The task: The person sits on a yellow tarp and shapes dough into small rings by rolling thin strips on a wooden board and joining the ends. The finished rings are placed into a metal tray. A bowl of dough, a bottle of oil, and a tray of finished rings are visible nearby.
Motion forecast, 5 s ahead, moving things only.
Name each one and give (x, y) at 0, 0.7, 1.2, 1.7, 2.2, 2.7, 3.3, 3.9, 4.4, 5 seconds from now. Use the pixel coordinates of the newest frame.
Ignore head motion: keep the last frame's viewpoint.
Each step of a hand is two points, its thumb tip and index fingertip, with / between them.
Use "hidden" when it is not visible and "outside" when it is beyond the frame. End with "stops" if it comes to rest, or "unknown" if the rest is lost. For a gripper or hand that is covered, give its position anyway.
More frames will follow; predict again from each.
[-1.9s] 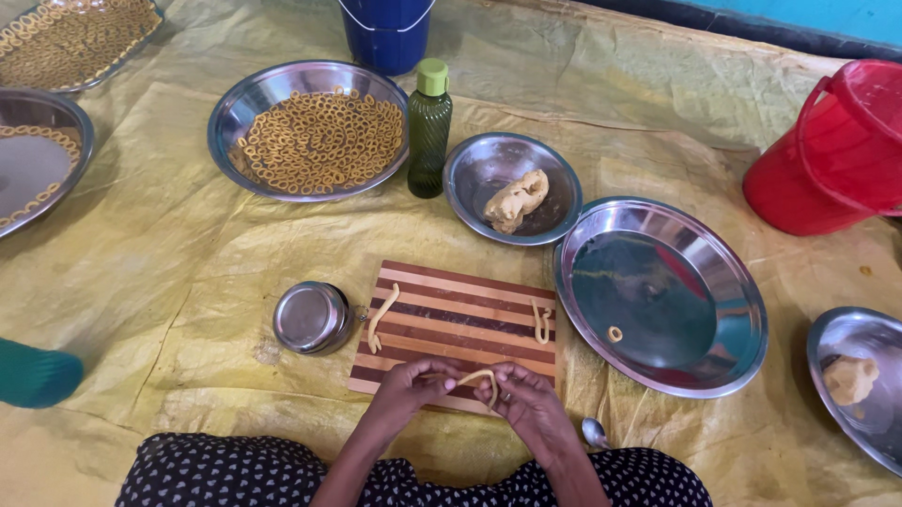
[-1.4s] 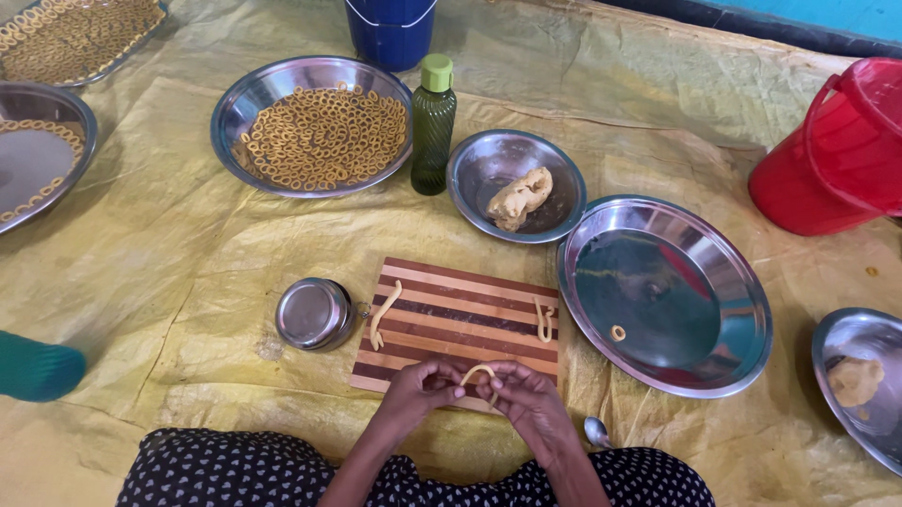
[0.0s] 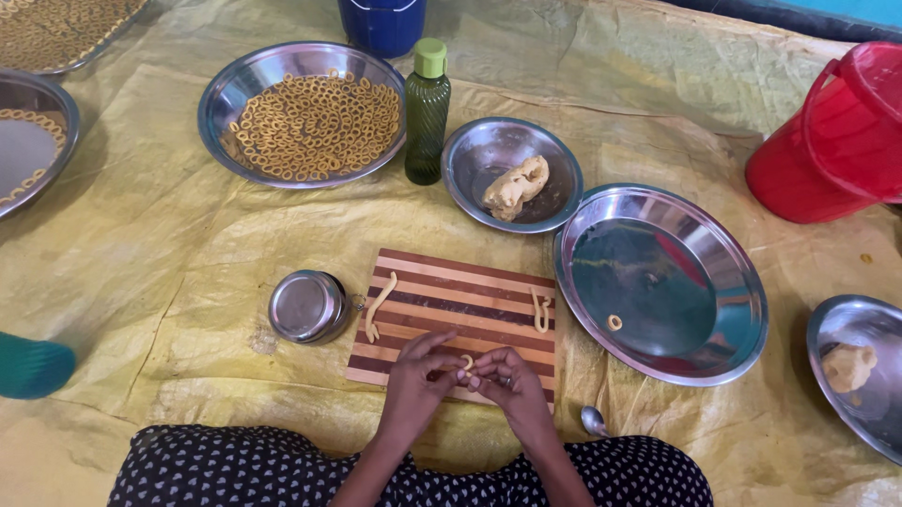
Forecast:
thin dough strip shaped into a ring: (468, 362) (467, 366) (449, 353) (452, 365) (455, 362) (459, 359) (462, 367) (472, 382) (468, 375) (463, 375)
short dough strip shaped into a ring: hidden hidden (484, 370) hidden hidden hidden hidden hidden hidden (498, 381)
left hand: (458, 376)/(465, 363) (457, 378)/(459, 370) (440, 350)/(442, 356) (453, 361)/(453, 367) (452, 363)/(455, 359) (453, 365)/(457, 358) (460, 370)/(464, 359) (466, 389)/(472, 384) (461, 379)/(464, 371) (456, 369)/(457, 371)
right hand: (475, 383)/(477, 366) (476, 383)/(479, 364) (480, 373)/(479, 350) (461, 382)/(452, 359) (456, 381)/(458, 362) (463, 375)/(463, 368) (465, 375)/(465, 368) (484, 358)/(466, 369) (478, 370)/(475, 362) (471, 375)/(466, 365)

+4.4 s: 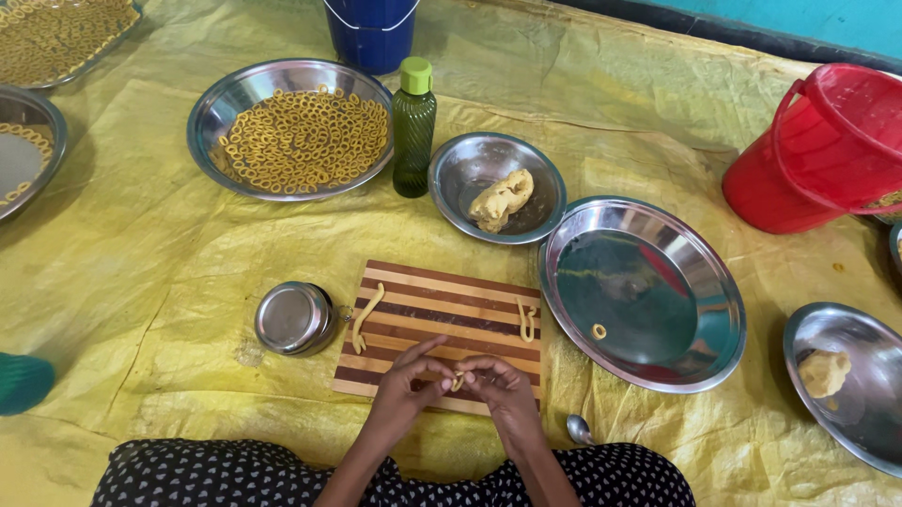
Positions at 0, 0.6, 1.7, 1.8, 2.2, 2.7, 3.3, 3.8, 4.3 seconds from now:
right hand: (466, 377)/(463, 369) (459, 382)/(454, 373) (462, 376)/(456, 369) (464, 375)/(458, 363) (457, 380)/(458, 356) (451, 385)/(455, 357) (451, 384)/(455, 358) (454, 379)/(457, 354) (456, 379)/(462, 348)

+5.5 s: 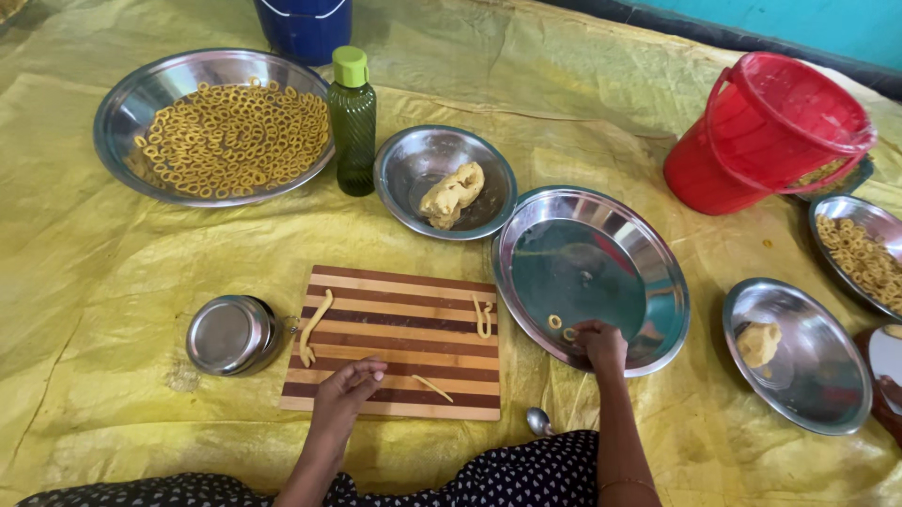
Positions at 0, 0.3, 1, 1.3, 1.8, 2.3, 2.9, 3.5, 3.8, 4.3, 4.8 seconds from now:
short dough strip shaped into a ring: (433, 387) (433, 387) (433, 387) (433, 387) (433, 387) (433, 387) (431, 390) (413, 393) (419, 387) (423, 385) (431, 394)
left hand: (379, 376)/(383, 370) (381, 377)/(386, 369) (381, 378)/(386, 373) (382, 378)/(387, 372) (368, 371)/(370, 363) (329, 352)/(290, 341) (322, 352)/(314, 344) (412, 379)/(413, 376) (414, 397)/(414, 394) (414, 390)/(418, 389) (417, 405)/(425, 394)
right hand: (580, 336)/(577, 324) (576, 336)/(569, 323) (571, 334)/(560, 315) (574, 331)/(558, 317) (582, 327)/(577, 308) (526, 343)/(511, 329) (453, 387)/(451, 373) (428, 393)/(430, 386) (436, 385)/(435, 377) (440, 381)/(436, 373) (443, 375)/(440, 363)

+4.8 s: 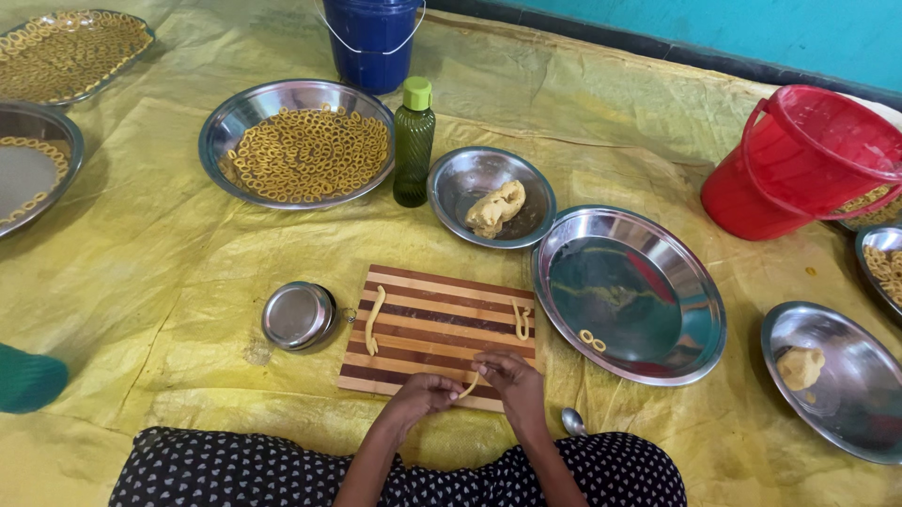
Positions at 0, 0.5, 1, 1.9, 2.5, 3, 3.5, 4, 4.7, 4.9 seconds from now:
short dough strip shaped into a ring: (471, 384) (467, 384) (465, 366) (461, 368) (467, 366) (468, 369) (467, 372) (467, 369) (449, 360) (448, 359)
left hand: (454, 400)/(462, 391) (458, 394)/(463, 390) (456, 382)/(459, 383) (459, 378)/(459, 370) (457, 377)/(462, 369) (457, 379)/(461, 372) (458, 375)/(463, 369) (460, 375)/(464, 365) (442, 358)/(446, 361) (441, 357)/(446, 361)
right hand: (481, 370)/(478, 359) (478, 370)/(473, 360) (482, 373)/(478, 365) (466, 384)/(469, 374) (468, 381)/(472, 372) (472, 380)/(475, 373) (469, 381)/(474, 370) (473, 374)/(474, 366) (489, 380)/(479, 374) (490, 387)/(477, 374)

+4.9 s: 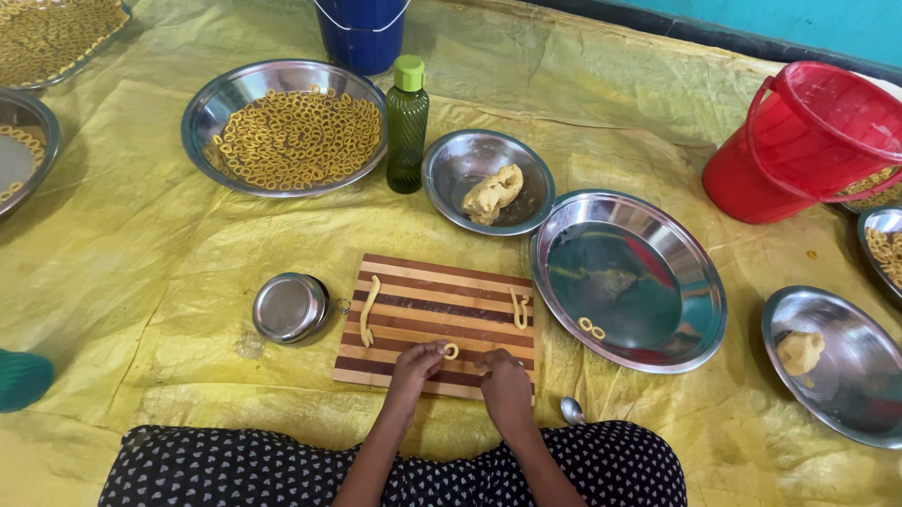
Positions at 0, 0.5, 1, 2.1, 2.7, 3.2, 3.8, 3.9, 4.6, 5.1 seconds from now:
short dough strip shaped into a ring: (450, 351) (458, 359) (457, 362) (458, 363) (458, 361) (570, 307) (611, 338) stops
left hand: (443, 348)/(448, 353) (451, 355)/(458, 354) (453, 366)/(456, 361) (454, 367)/(450, 360) (451, 357)/(451, 354) (439, 347)/(439, 345) (435, 349)/(438, 346) (435, 349)/(437, 347) (367, 347)/(358, 338) (372, 336)/(355, 324)
right hand: (493, 378)/(479, 365) (466, 364)/(464, 348) (461, 370)/(461, 351) (464, 369)/(466, 348) (466, 368)/(467, 345) (589, 313)/(579, 304) (622, 339)/(615, 330) (624, 339)/(613, 328) (618, 323)/(610, 312) (491, 371)/(482, 369)

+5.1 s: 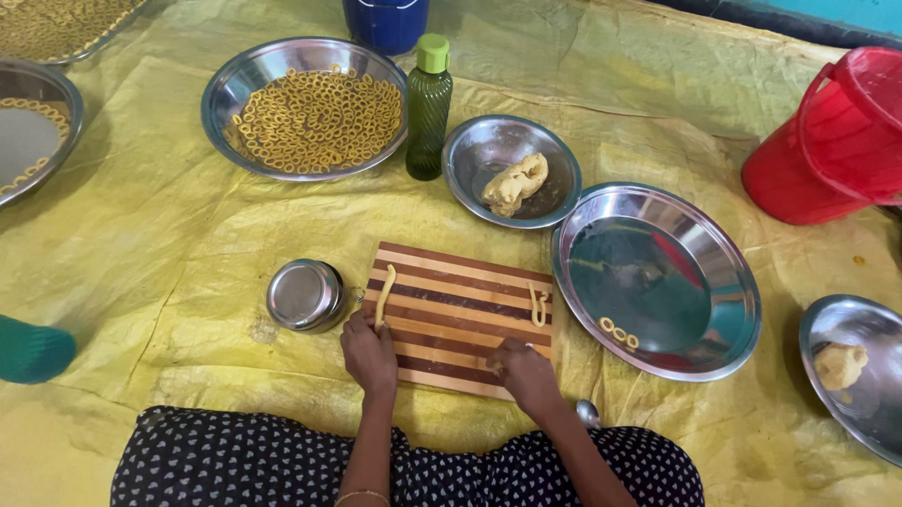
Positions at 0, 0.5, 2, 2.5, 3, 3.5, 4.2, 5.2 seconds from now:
thick dough rope: (383, 297) (441, 313) (448, 316) (457, 342) (375, 311) stops
small dough piece: hidden hidden hidden hidden (488, 339) (488, 339) hidden (487, 295)
left hand: (383, 327)/(366, 314) (438, 341)/(438, 325) (414, 328)/(414, 318) (455, 348)/(457, 336) (379, 315)/(373, 304) (367, 328)/(373, 312) (385, 336)/(392, 311) (428, 323)/(429, 310)
right hand: (503, 368)/(493, 367) (474, 354)/(466, 351) (473, 344)/(471, 319) (477, 341)/(474, 335) (492, 327)/(496, 320) (493, 327)/(498, 321) (490, 368)/(485, 342) (484, 248)/(508, 225)

